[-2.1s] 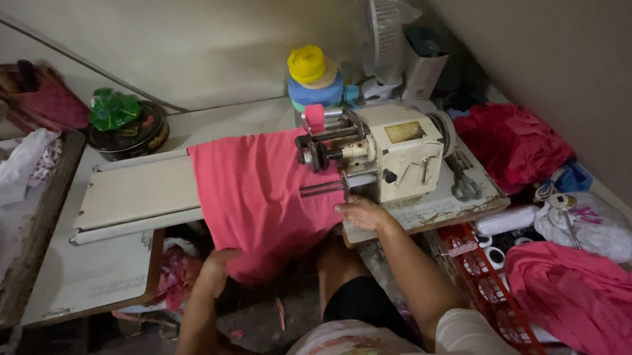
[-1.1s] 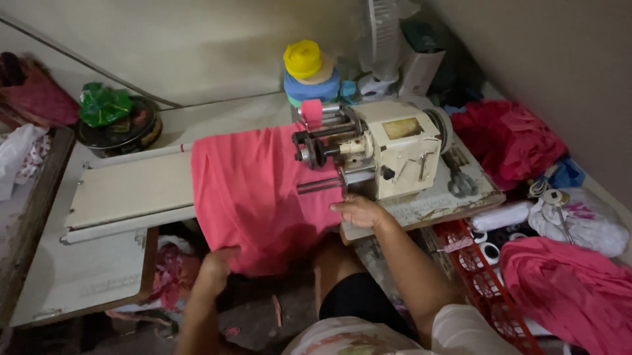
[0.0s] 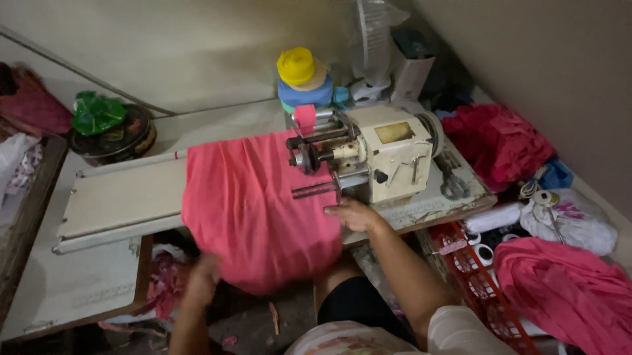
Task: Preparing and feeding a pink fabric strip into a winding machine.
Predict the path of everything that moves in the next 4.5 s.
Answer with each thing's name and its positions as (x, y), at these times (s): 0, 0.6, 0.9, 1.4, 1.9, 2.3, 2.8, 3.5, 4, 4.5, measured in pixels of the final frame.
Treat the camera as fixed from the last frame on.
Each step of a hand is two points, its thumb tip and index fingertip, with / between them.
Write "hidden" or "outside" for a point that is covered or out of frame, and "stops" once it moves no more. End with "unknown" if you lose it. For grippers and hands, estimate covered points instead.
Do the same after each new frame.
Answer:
left hand: (219, 258)/(219, 245) (226, 250)/(228, 247) (233, 258)/(231, 262) (232, 252)/(233, 243) (229, 250)/(226, 241) (227, 246)/(228, 240) (247, 251)/(241, 246) (229, 242)/(225, 233) (229, 244)/(228, 237) (235, 244)/(225, 238)
right hand: (325, 210)/(326, 214) (325, 210)/(315, 208) (326, 211)/(321, 215) (327, 209)/(317, 207) (328, 208)/(319, 207) (325, 207)/(317, 198) (327, 207)/(317, 206) stops

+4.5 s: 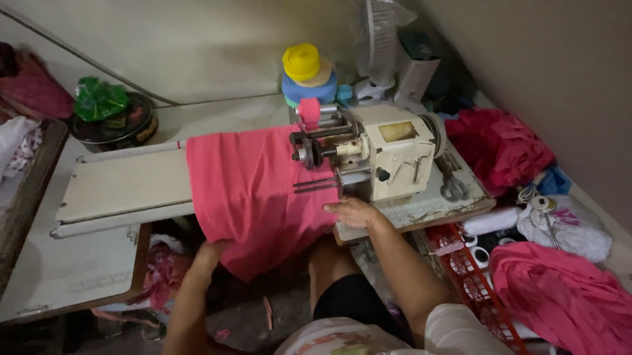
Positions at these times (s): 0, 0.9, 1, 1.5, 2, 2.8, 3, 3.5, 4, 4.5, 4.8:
left hand: (233, 240)/(223, 234) (222, 236)/(222, 227) (229, 241)/(229, 234) (232, 242)/(230, 232) (227, 239)/(224, 228) (238, 249)/(235, 243) (231, 244)/(228, 237) (232, 239)/(231, 242) (226, 237)/(225, 233) (234, 244)/(235, 237) (234, 244)/(238, 238)
right hand: (324, 208)/(315, 202) (325, 207)/(314, 202) (326, 208)/(313, 210) (326, 210)/(316, 216) (323, 209)/(313, 204) (324, 205)/(311, 207) (324, 207)/(311, 204) (323, 208)/(315, 200) (325, 208)/(316, 202) (326, 204)/(319, 212) (325, 205)/(322, 213)

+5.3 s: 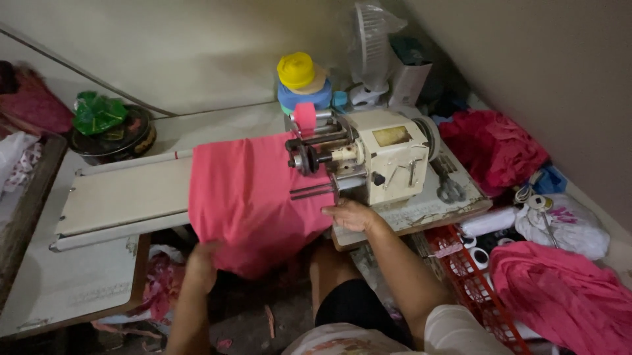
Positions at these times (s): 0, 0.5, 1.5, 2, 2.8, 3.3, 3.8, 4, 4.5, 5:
left hand: (229, 245)/(224, 239) (225, 250)/(227, 245) (235, 250)/(229, 247) (225, 244)/(228, 235) (234, 247)/(230, 239) (219, 233)/(220, 232) (225, 235)/(221, 237) (222, 231)/(216, 231) (236, 239)/(230, 235) (213, 236)/(217, 234)
right hand: (322, 208)/(316, 214) (322, 207)/(323, 212) (323, 211)/(314, 211) (324, 210)/(314, 209) (322, 209)/(319, 211) (322, 210)/(314, 201) (322, 211)/(313, 200) (323, 212)/(316, 201) (322, 211)/(313, 202) (320, 211)/(310, 204)

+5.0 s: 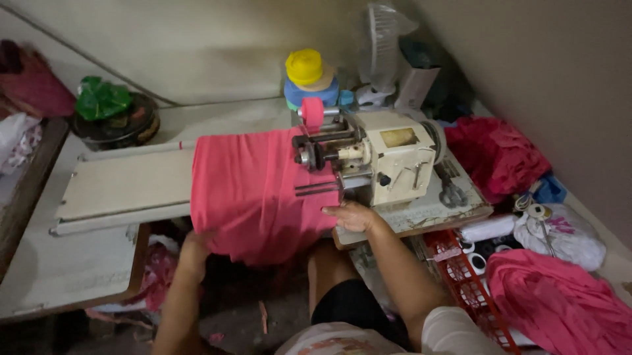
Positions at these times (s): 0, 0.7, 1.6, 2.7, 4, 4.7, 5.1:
left hand: (214, 232)/(218, 230) (220, 227)/(217, 224) (243, 249)/(236, 239) (242, 237)/(236, 227) (237, 242)/(234, 238) (245, 247)/(235, 236) (234, 232)/(229, 231)

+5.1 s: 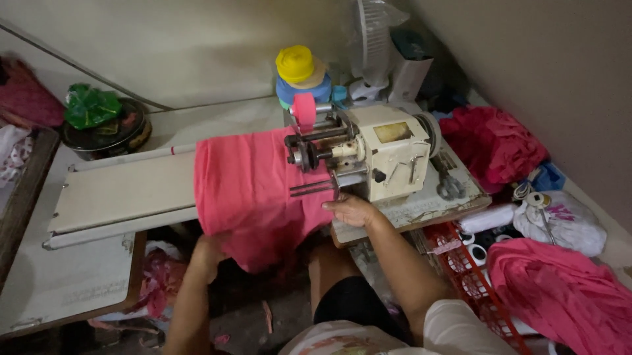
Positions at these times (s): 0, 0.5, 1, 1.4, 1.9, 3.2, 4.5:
left hand: (232, 233)/(227, 232) (225, 243)/(226, 235) (229, 241)/(222, 227) (225, 233)/(221, 227) (231, 241)/(227, 236) (219, 245)/(219, 241) (236, 239)/(227, 233)

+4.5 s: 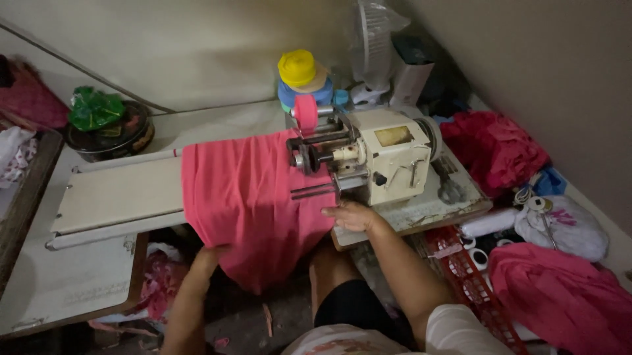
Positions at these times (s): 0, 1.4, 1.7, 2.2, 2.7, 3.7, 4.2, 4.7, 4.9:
left hand: (235, 240)/(227, 233) (228, 245)/(223, 235) (230, 243)/(224, 240) (221, 241)/(224, 237) (230, 242)/(227, 238) (242, 256)/(241, 254) (238, 264)/(230, 258) (219, 244)/(221, 245) (238, 256)/(227, 243)
right hand: (320, 210)/(312, 204) (323, 209)/(315, 214) (323, 210)/(317, 220) (324, 209)/(322, 216) (324, 208)/(316, 213) (328, 207)/(322, 208) (330, 210)/(327, 212) (328, 209)/(323, 211) (328, 211)/(320, 210)

